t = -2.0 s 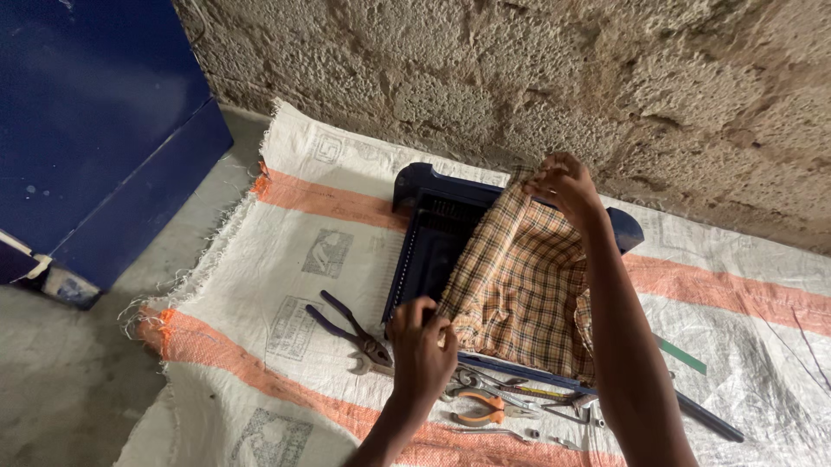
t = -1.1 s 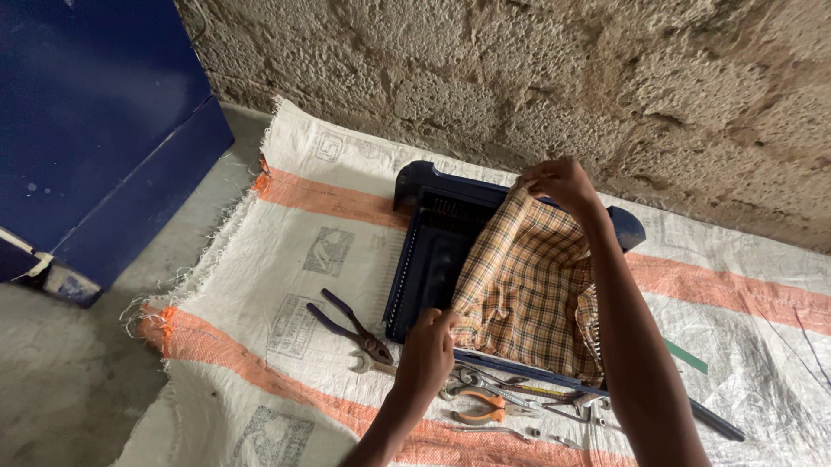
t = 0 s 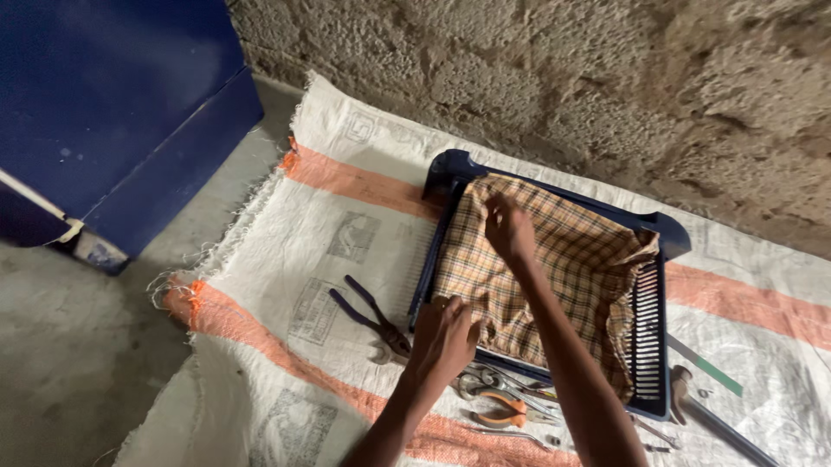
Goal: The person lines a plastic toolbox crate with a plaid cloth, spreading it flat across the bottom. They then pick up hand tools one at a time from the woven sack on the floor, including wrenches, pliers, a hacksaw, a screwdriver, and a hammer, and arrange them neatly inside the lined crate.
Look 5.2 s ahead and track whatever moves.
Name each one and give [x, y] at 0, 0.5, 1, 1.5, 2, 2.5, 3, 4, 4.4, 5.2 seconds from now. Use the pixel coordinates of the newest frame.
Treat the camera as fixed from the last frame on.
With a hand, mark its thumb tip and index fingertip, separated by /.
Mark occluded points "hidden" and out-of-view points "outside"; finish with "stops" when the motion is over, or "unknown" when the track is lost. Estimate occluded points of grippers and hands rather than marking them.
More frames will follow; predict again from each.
plaid cloth: [545, 279] [556, 298] [548, 301] [531, 291] [521, 291] [530, 294] [542, 297] [531, 301] [534, 305] [528, 292]
left hand: [483, 318]/[469, 306] [491, 326]/[474, 301] [476, 326]/[459, 336] [486, 318]/[473, 323] [559, 307]/[559, 309] [606, 248]/[616, 245] [546, 222]/[562, 217] [519, 218]/[524, 210] [529, 209]/[527, 208] [651, 240]/[658, 246]
right hand: [492, 203]/[486, 201] [462, 250]/[457, 213] [448, 261]/[444, 259] [550, 317]/[543, 307] [616, 347]/[616, 320] [635, 368]/[639, 322] [629, 342]/[630, 338] [597, 357]/[611, 337] [616, 349]/[614, 347] [619, 376]/[618, 359]

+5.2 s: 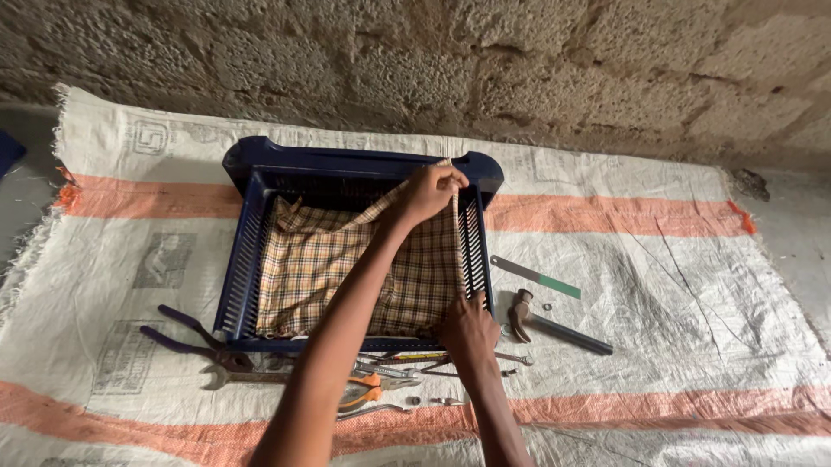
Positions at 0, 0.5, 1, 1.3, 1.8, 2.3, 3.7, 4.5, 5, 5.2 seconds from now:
left hand: [458, 182]/[465, 186] [452, 281]/[454, 248] [292, 245]/[288, 223] [279, 224]/[289, 202] [284, 196]/[285, 192] [267, 191]/[267, 190] [271, 217]/[271, 211] [275, 188]/[275, 164] [305, 240]/[305, 211] [306, 243]/[306, 213]
right hand: [464, 318]/[462, 302] [422, 320]/[435, 327] [443, 266]/[450, 247] [464, 218]/[482, 180] [461, 198]/[464, 195] [474, 202]/[479, 201] [469, 234]/[468, 225] [467, 204]/[465, 190] [426, 245]/[426, 216] [420, 239]/[427, 214]

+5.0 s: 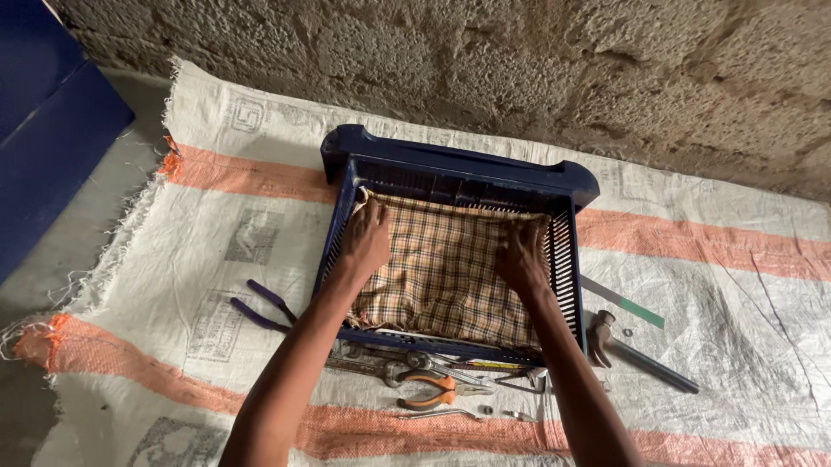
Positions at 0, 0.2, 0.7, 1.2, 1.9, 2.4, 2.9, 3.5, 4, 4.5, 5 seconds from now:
plaid cloth: [444, 271] [442, 270] [446, 266] [443, 270] [451, 256] [451, 263] [453, 278] [451, 264] [461, 281] [449, 291] [449, 291]
left hand: [380, 233]/[383, 203] [379, 235]/[383, 204] [404, 240]/[379, 200] [396, 243]/[379, 201] [413, 287]/[386, 303] [382, 296]/[369, 301] [393, 308]/[368, 336] [368, 290]/[360, 297] [387, 321]/[371, 321] [357, 336]/[367, 330] [391, 324]/[396, 300]
right hand: [502, 250]/[504, 220] [497, 244]/[507, 219] [488, 247]/[514, 220] [484, 256]/[508, 225] [472, 282]/[485, 292] [498, 329]/[510, 345] [490, 326]/[497, 349] [502, 311]/[512, 328] [523, 310]/[531, 328] [510, 373]/[525, 359] [484, 363]/[499, 312]

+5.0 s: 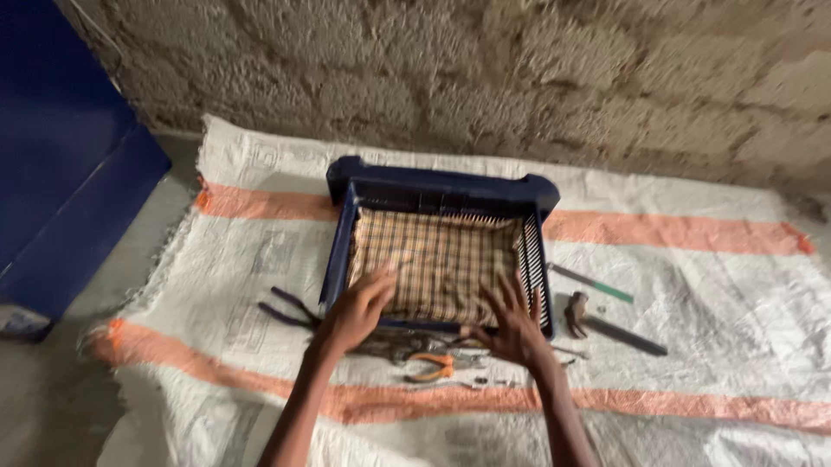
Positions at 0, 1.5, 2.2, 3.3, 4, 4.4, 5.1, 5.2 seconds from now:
dark blue plastic crate: [439, 249] [439, 249] [448, 252] [446, 233] stops
thin yellow tool: [486, 343] [486, 343] [486, 343] [489, 358] [486, 347] [479, 295] [450, 245] [449, 250]
left hand: [390, 292]/[394, 276] [404, 245]/[396, 229] [349, 303]/[329, 285] [462, 375]/[461, 350] [472, 357]/[471, 349] [454, 299]/[458, 292] [422, 246]/[419, 253] [421, 254]/[419, 263]
right hand: [471, 331]/[480, 287] [478, 238]/[489, 217] [538, 322]/[539, 315] [520, 368]/[512, 362] [508, 352]/[502, 348] [507, 296]/[504, 295] [482, 263]/[463, 256] [480, 267]/[464, 259]

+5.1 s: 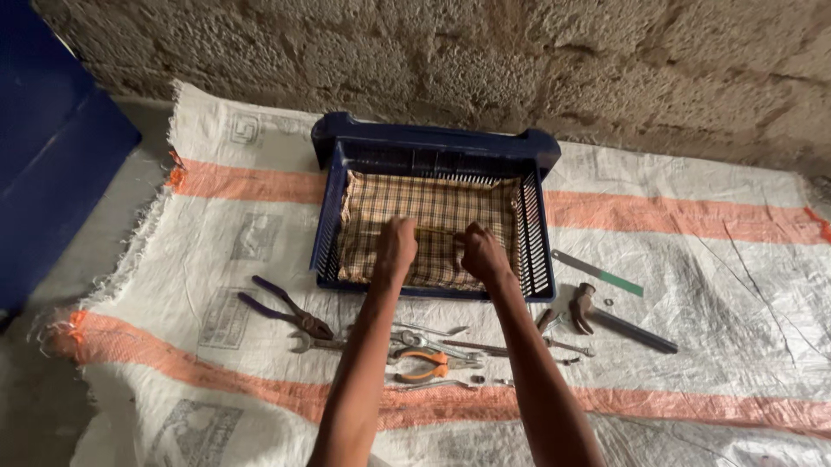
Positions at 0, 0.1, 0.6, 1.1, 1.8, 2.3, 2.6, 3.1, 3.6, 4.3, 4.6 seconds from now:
slim silver wrench: [428, 331] [428, 331] [428, 331] [427, 337] [445, 310] [429, 239] [431, 237] [427, 242] stops
left hand: [408, 231]/[404, 239] [407, 240]/[404, 250] [387, 242]/[390, 226] [388, 331]/[392, 321] [407, 308]/[408, 306] [395, 228]/[392, 237] [400, 224]/[399, 234] [395, 247]/[392, 254] [434, 209]/[432, 185] [588, 270]/[569, 240] [575, 276]/[557, 246]
right hand: [472, 248]/[452, 242] [470, 252]/[453, 245] [504, 259]/[498, 246] [470, 344]/[461, 335] [496, 313]/[488, 306] [475, 254]/[461, 232] [466, 254]/[458, 240] [459, 266]/[455, 232] [535, 231]/[541, 196] [645, 306]/[658, 283] [628, 308]/[664, 289]

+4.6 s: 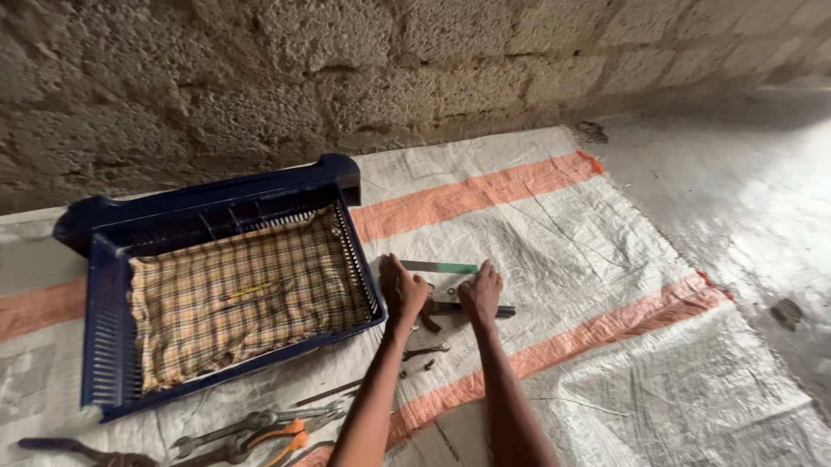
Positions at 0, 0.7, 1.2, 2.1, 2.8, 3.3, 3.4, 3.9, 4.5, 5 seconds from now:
green and grey hacksaw blade: [435, 267] [442, 255] [330, 220] [208, 255] [222, 260] stops
small steel spanner: [427, 350] [427, 350] [427, 350] [427, 350] [427, 350] [427, 350] [427, 350] [430, 348] [432, 341] [362, 328]
left hand: [415, 274]/[390, 253] [411, 248]/[402, 244] [276, 223]/[267, 219] [167, 297]/[157, 266] [194, 305]/[193, 287] [304, 303]/[309, 287] [334, 315]/[348, 301] [403, 360]/[405, 355] [409, 347]/[411, 345] [327, 321]/[327, 319]
right hand: [467, 285]/[488, 258] [486, 267]/[494, 266] [385, 231]/[385, 218] [250, 273]/[261, 242] [260, 251]/[264, 223] [387, 290]/[379, 280] [431, 292]/[426, 288] [454, 346]/[452, 341] [444, 333]/[446, 323] [393, 306]/[392, 300]

